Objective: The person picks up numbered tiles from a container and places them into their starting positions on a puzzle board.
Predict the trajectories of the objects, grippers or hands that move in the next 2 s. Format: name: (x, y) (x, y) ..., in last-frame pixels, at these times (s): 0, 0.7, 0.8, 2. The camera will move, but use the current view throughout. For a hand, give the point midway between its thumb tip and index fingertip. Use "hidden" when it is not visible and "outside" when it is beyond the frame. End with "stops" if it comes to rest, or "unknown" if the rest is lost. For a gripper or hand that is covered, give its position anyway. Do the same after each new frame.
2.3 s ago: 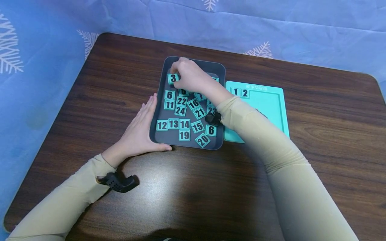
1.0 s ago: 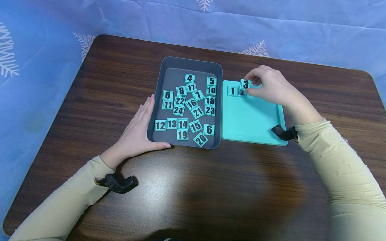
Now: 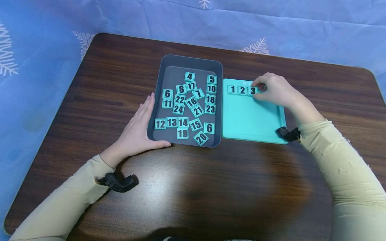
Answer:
right hand: (258, 91) (257, 93) (257, 92) (237, 73)

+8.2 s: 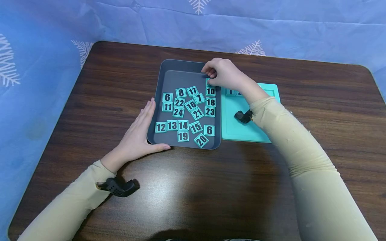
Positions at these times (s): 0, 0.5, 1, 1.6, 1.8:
teal number 5 tile: (210, 82) (210, 83) (207, 83) (206, 79) (213, 74)

